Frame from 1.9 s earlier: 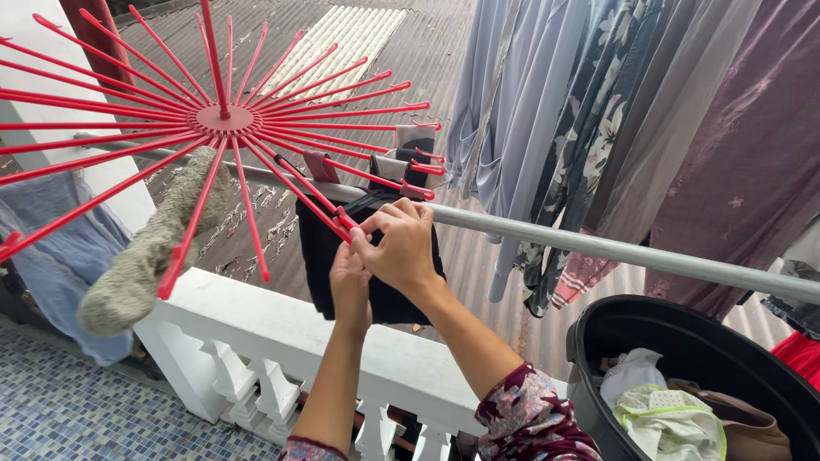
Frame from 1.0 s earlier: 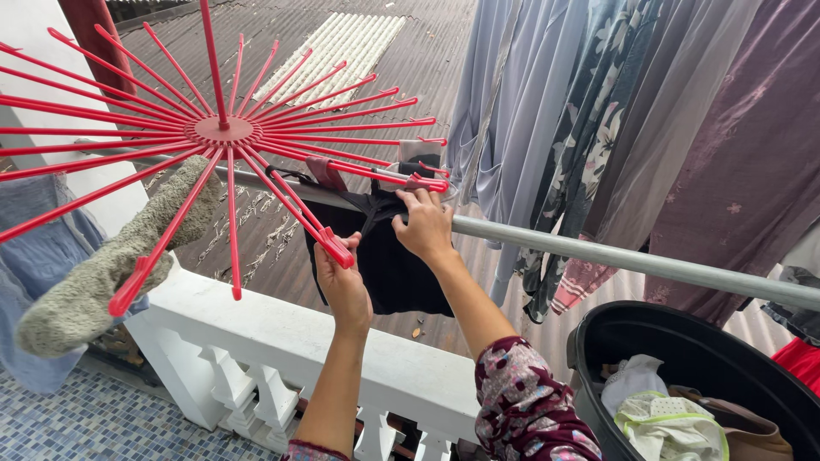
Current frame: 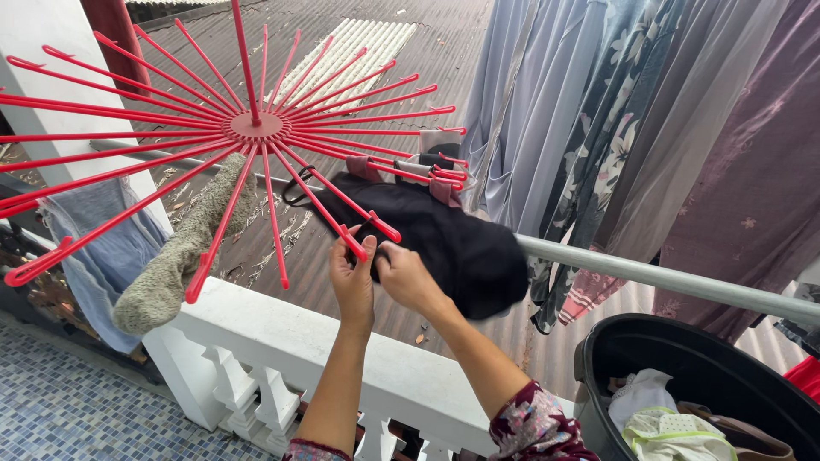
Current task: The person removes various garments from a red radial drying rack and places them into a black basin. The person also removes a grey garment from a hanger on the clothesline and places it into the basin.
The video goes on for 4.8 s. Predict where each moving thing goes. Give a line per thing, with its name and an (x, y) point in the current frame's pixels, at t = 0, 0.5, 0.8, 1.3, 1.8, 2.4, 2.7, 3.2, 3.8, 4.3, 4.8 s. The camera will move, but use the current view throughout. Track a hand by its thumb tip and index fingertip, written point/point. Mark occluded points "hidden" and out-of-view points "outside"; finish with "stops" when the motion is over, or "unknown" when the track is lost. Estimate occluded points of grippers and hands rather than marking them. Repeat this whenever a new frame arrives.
red radial drying rack: (255, 124) (227, 125) (228, 127) (243, 121) (231, 121) (231, 123) (234, 121) (236, 121) (240, 118) stops
black camisole: (436, 243) (412, 269) (415, 277) (406, 277) (404, 275) (406, 267) (406, 272) (411, 277) (406, 278) (414, 282) (447, 303)
left hand: (367, 241)/(360, 230) (368, 255)/(360, 241) (370, 258)/(368, 252) (330, 257)/(310, 245) (308, 274)/(293, 257) (297, 286)/(285, 274) (314, 280)/(300, 267) (331, 264)/(311, 256) (354, 263)/(308, 248) (371, 282)/(379, 273) (415, 301)/(428, 282)
right hand: (376, 255)/(373, 256) (396, 239)/(400, 257) (383, 236)/(376, 231) (325, 242)/(319, 240) (298, 225)/(289, 215) (285, 189)/(278, 183) (300, 215)/(295, 215) (319, 224)/(314, 223) (332, 258)/(328, 255) (385, 259)/(380, 255) (456, 260)/(459, 247)

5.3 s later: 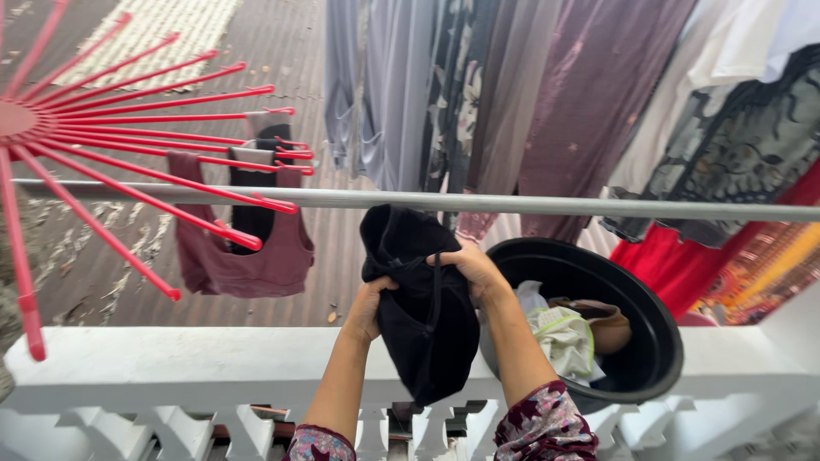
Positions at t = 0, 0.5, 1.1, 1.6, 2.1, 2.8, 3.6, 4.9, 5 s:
red radial drying rack: (10, 119) (10, 119) (10, 119) (10, 119) outside outside (6, 116) outside outside
black camisole: (423, 301) (588, 262) (567, 320) (568, 337) stops
mauve sports bra: (243, 256) (243, 256) (243, 256) (243, 256) (243, 256) (243, 256) (243, 256) (259, 230) (257, 229)
left hand: (395, 283)/(405, 274) (499, 288)/(505, 281) (519, 309)/(522, 304) (421, 256)/(424, 245) (286, 249)/(284, 224) (224, 252)/(240, 225) (72, 313)/(106, 280) (210, 258)/(218, 262) (206, 260)/(213, 263)
right hand: (432, 260)/(427, 243) (621, 247)/(635, 231) (572, 360)/(573, 329) (478, 251)/(477, 241) (308, 200)/(311, 171) (266, 239)/(253, 224) (288, 195)/(288, 191) (287, 213)/(281, 189) (290, 204)/(285, 194)

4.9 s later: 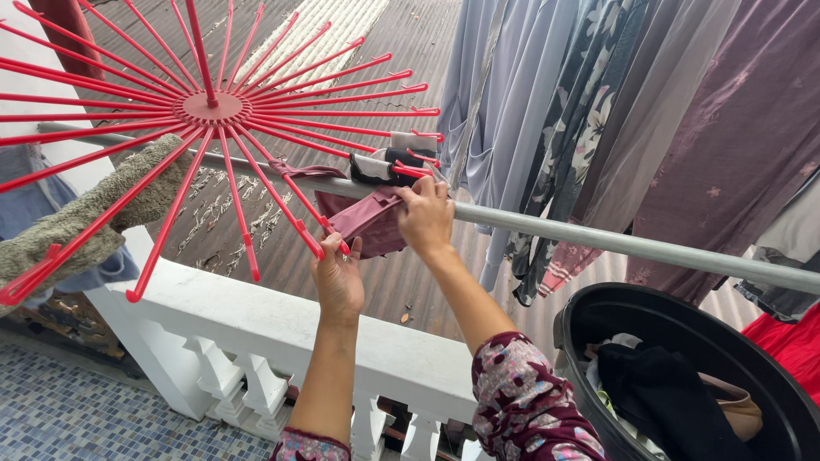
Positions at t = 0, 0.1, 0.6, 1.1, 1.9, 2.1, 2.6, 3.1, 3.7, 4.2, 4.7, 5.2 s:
red radial drying rack: (213, 106) (209, 106) (230, 105) (226, 107) (223, 108) (213, 112) (213, 112) (213, 112) (213, 112) (220, 107) (204, 108) (204, 108)
mauve sports bra: (369, 220) (368, 218) (374, 203) (362, 240) (361, 299) (355, 295) (353, 303) (358, 316) (379, 302) (343, 337) (312, 306) (335, 296)
left hand: (330, 237)/(334, 241) (327, 238)/(331, 241) (316, 238)/(323, 226) (305, 242)/(316, 229) (313, 244)/(320, 233) (311, 258)/(322, 255) (340, 295)/(357, 281) (343, 303)/(351, 286) (350, 283)/(344, 261) (341, 256)/(310, 235) (340, 247)/(323, 234) (351, 253)/(335, 242)
right hand: (396, 210)/(396, 187) (401, 202)/(398, 192) (384, 199)/(385, 194) (356, 276)/(338, 260) (352, 259)/(343, 244) (327, 262)/(322, 260) (317, 279)/(334, 288) (414, 214)/(403, 199) (361, 225)/(346, 211) (333, 224)/(315, 207) (313, 202)/(310, 203) (313, 186)/(316, 200)

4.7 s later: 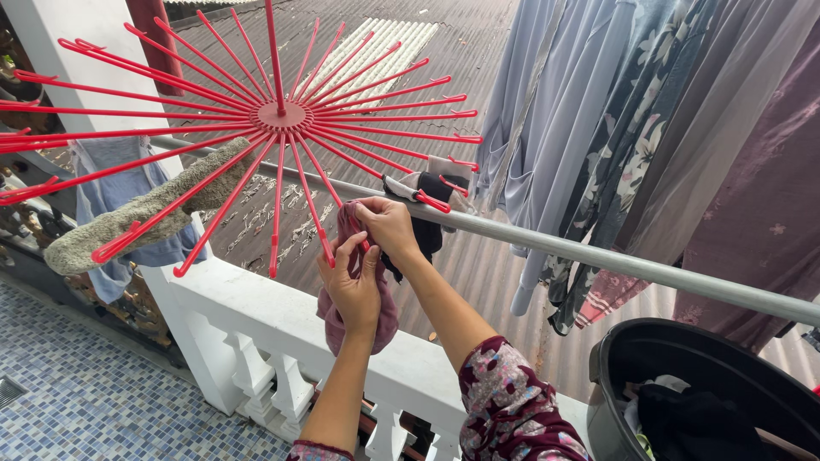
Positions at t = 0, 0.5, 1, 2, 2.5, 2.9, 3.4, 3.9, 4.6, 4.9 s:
red radial drying rack: (281, 114) (280, 114) (285, 117) (292, 119) (396, 139) (455, 141) (493, 158) stops
mauve sports bra: (361, 282) (385, 277) (387, 319) (480, 336) (707, 362) (766, 449) (742, 446) (716, 455) (699, 449) (699, 449)
left hand: (379, 249)/(364, 236) (388, 256)/(374, 245) (370, 265)/(365, 256) (368, 231)/(373, 221) (360, 233)/(362, 217) (382, 243)/(397, 221) (668, 388)/(682, 387) outside/(671, 460) (616, 379)/(619, 377) (496, 286)/(506, 280)
right hand: (357, 206)/(353, 208) (358, 192)/(359, 205) (369, 236)/(361, 241) (511, 247)/(505, 249) outside/(798, 287) outside (792, 429)/(808, 416) (684, 452)/(708, 429) (656, 339)/(695, 332) (531, 272)/(530, 259)

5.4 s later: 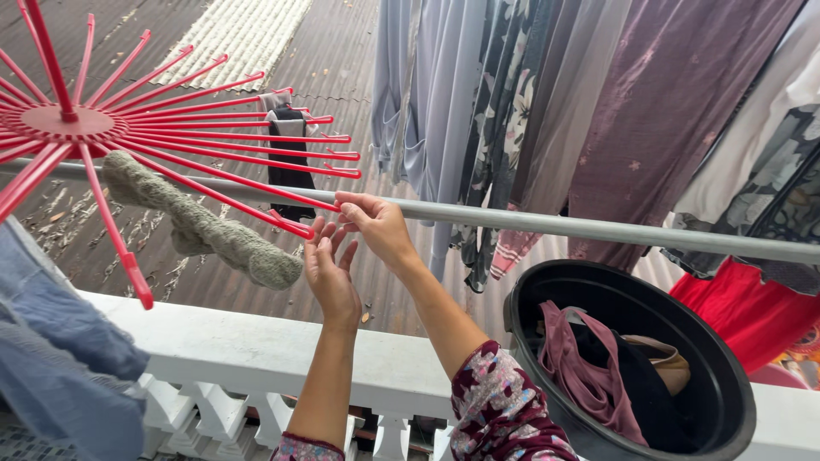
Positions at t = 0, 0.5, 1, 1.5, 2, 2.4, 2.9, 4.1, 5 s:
red radial drying rack: (68, 122) (63, 118) (110, 117) (123, 114) (120, 118) (120, 114) (99, 127) (102, 125) (111, 119)
grey and white underwear: (275, 100) (275, 100) (275, 100) (275, 100) (275, 100) (275, 100) (275, 100) (275, 100) (306, 209)
black underwear with grey waistband: (290, 169) (290, 169) (290, 169) (290, 169) (290, 169) (292, 215) (200, 220) (214, 336) (60, 367)
black and beige underwear: (290, 115) (290, 115) (290, 115) (290, 115) (290, 115) (290, 115) (290, 115) (282, 254) (201, 278)
left hand: (322, 241)/(322, 218) (272, 236)/(283, 226) (143, 294)/(174, 268) (236, 244)/(260, 222) (164, 264)/(190, 246) (243, 273)/(235, 236) (294, 247)/(271, 225) (256, 309)/(258, 312) (234, 280)/(183, 276)
right hand: (344, 205)/(336, 195) (327, 235)/(317, 227) (344, 199)/(345, 190) (253, 265)/(260, 247) (341, 197)/(338, 173) (288, 192)/(286, 172) (192, 226)/(190, 196) (171, 251)/(152, 228) (267, 232)/(245, 211)

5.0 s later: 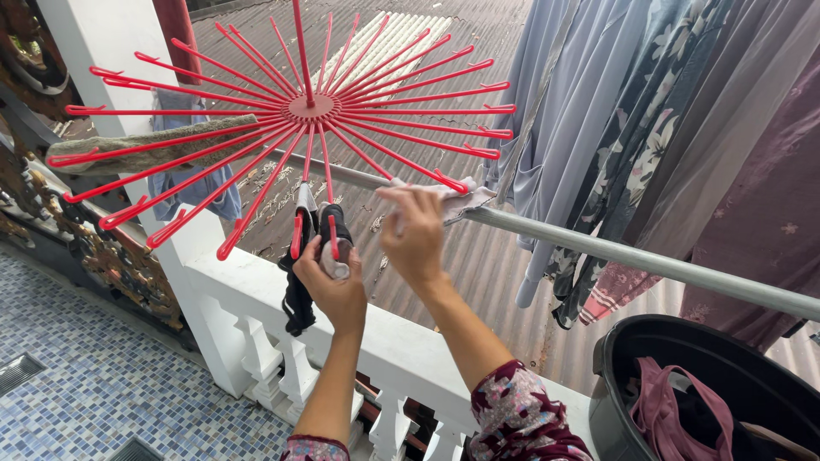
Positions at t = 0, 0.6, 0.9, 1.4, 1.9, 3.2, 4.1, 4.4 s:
red radial drying rack: (310, 106) (311, 105) (315, 109) (316, 109) (319, 108) (471, 127) stops
grey and white underwear: (442, 199) (363, 243) (353, 257) (340, 229) (348, 223) (430, 246) (743, 401) (773, 457)
black and beige underwear: (336, 243) (317, 245) (313, 244) (297, 245) (302, 243) (351, 266) (351, 266) hidden
left hand: (355, 253)/(320, 240) (336, 260)/(306, 241) (346, 248)/(314, 232) (331, 247)/(319, 239) (349, 246)/(336, 239) (427, 290)/(428, 287) (658, 386)/(656, 378) (641, 387)/(607, 354)
right hand: (392, 216)/(380, 195) (380, 226)/(368, 196) (347, 225)/(326, 198) (337, 204)/(331, 181) (351, 197)/(339, 176) (491, 222)/(485, 218) outside outside

